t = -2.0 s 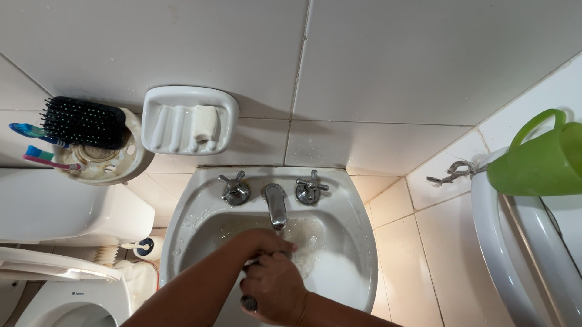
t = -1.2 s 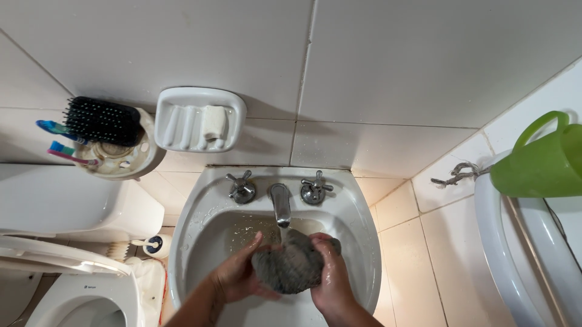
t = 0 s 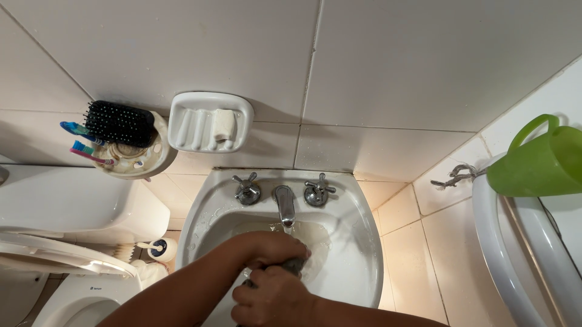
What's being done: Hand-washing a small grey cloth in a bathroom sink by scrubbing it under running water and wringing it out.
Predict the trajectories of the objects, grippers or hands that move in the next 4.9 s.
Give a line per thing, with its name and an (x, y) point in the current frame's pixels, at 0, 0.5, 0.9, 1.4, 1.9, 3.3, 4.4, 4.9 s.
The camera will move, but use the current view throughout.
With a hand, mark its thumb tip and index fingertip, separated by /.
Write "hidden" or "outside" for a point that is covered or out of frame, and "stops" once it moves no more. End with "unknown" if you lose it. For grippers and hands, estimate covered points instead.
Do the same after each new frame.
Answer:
small grey cloth: (284, 268) (284, 275) (245, 264) (212, 265) (196, 270) (341, 254) (269, 266) (253, 262)
left hand: (309, 253)/(292, 259) (303, 259)/(296, 263) (238, 231)/(231, 233) (187, 226)/(185, 232) (181, 228)/(175, 234) (298, 209)/(292, 228) (247, 226)/(278, 240) (225, 226)/(258, 238)

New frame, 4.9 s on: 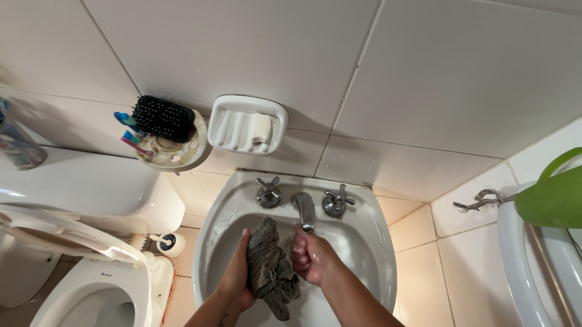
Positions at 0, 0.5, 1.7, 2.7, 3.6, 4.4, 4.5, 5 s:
small grey cloth: (271, 268) (304, 269) (313, 265) (331, 256) (310, 257) (313, 260) (321, 258) (323, 261)
left hand: (247, 229)/(277, 244) (288, 235)/(306, 256) (293, 250)/(292, 249) (299, 255)/(297, 242) (298, 268)/(281, 260) (298, 246)/(287, 235) (305, 249)/(298, 236) (289, 247)/(301, 237)
right hand: (296, 226)/(302, 244) (298, 274)/(302, 249) (321, 244)/(315, 246) (351, 245)/(353, 243) (334, 237)/(333, 233) (341, 236)/(338, 246) (356, 234)/(352, 243) (345, 256)/(350, 242)

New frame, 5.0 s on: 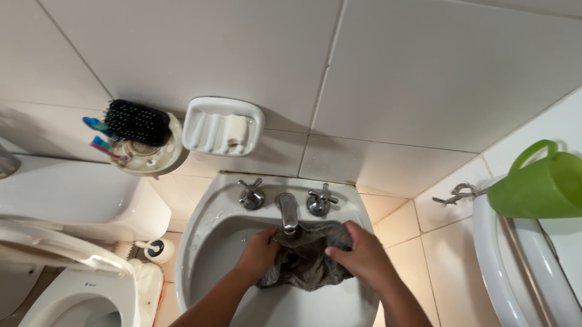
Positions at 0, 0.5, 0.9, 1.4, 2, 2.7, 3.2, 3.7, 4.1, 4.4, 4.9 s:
small grey cloth: (306, 258) (274, 264) (316, 250) (300, 260) (276, 257) (318, 249) (264, 247) (288, 255) (311, 251) (289, 259) (287, 238)
left hand: (272, 246)/(285, 236) (260, 247)/(255, 240) (290, 265)/(289, 262) (272, 245)/(266, 253) (263, 221)/(260, 230) (278, 229)/(279, 243) (247, 187)/(225, 212) (273, 224)/(261, 237) (284, 254)/(295, 242) (269, 265)/(260, 261) (267, 216)/(250, 206)
right hand: (326, 252)/(332, 238) (290, 261)/(287, 250) (352, 230)/(350, 230) (332, 241)/(332, 234) (296, 243)/(293, 246) (364, 225)/(353, 224) (286, 237)/(281, 232) (330, 226)/(327, 226) (338, 229)/(334, 229) (305, 267)/(299, 263) (335, 213)/(335, 194)

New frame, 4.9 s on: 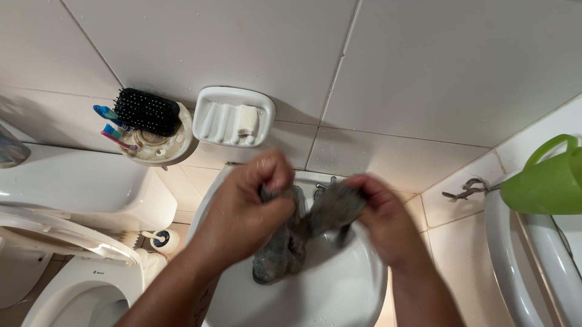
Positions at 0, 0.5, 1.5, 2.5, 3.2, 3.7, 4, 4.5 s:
small grey cloth: (298, 229) (306, 232) (291, 245) (295, 246) (336, 231) (297, 254) (294, 264) (285, 254)
left hand: (280, 207)/(264, 196) (283, 206)/(279, 201) (274, 228)/(265, 227) (288, 235)/(294, 235) (298, 248)/(292, 228) (294, 265)/(304, 250) (295, 289)/(296, 273) (260, 219)/(292, 227)
right hand: (345, 205)/(345, 186) (343, 214)/(332, 201) (309, 241)/(307, 230) (289, 266)/(284, 237) (381, 234)/(375, 220) (303, 237)/(284, 249) (297, 258)/(299, 239) (307, 232)/(286, 238)

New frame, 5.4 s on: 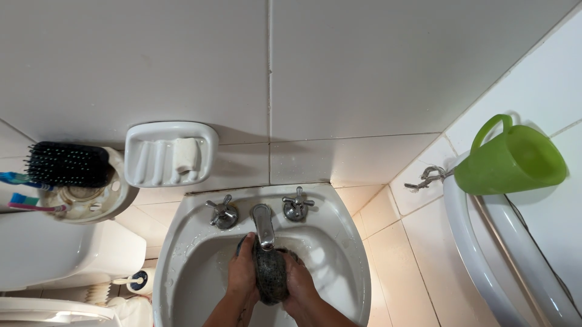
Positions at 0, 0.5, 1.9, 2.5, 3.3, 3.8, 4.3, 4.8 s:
small grey cloth: (270, 272) (270, 274) (269, 270) (284, 262) (273, 259) (283, 258) (278, 262) (248, 272)
left hand: (251, 234)/(260, 243) (249, 240)/(265, 246) (258, 253)/(261, 254) (274, 253)/(273, 246) (268, 275)/(262, 250) (263, 256)/(260, 249) (254, 254)/(251, 240) (225, 237)/(213, 261)
right hand: (277, 253)/(277, 251) (280, 254)/(280, 254) (273, 264)/(279, 254) (307, 264)/(298, 247) (300, 248)/(288, 235) (308, 238)/(295, 227) (301, 248)/(296, 231) (262, 252)/(267, 256)

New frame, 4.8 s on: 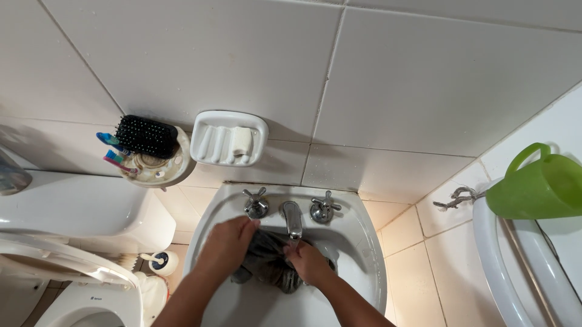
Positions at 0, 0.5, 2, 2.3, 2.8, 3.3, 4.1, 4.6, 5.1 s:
small grey cloth: (271, 261) (296, 263) (324, 245) (310, 257) (295, 257) (302, 258) (306, 263) (305, 265) (293, 267)
left hand: (257, 223)/(244, 242) (282, 247)/(284, 238) (289, 253)/(296, 249) (281, 239)/(287, 241) (286, 256)/(288, 261) (309, 284)/(293, 244) (294, 270)/(298, 257) (287, 249)/(291, 237) (259, 228)/(290, 236)
right hand: (286, 247)/(289, 253) (314, 234)/(311, 235) (357, 208)/(354, 209) (326, 232)/(327, 226) (296, 260)/(295, 253) (307, 248)/(307, 250) (324, 270)/(325, 272) (306, 274)/(298, 270) (306, 249)/(273, 236)

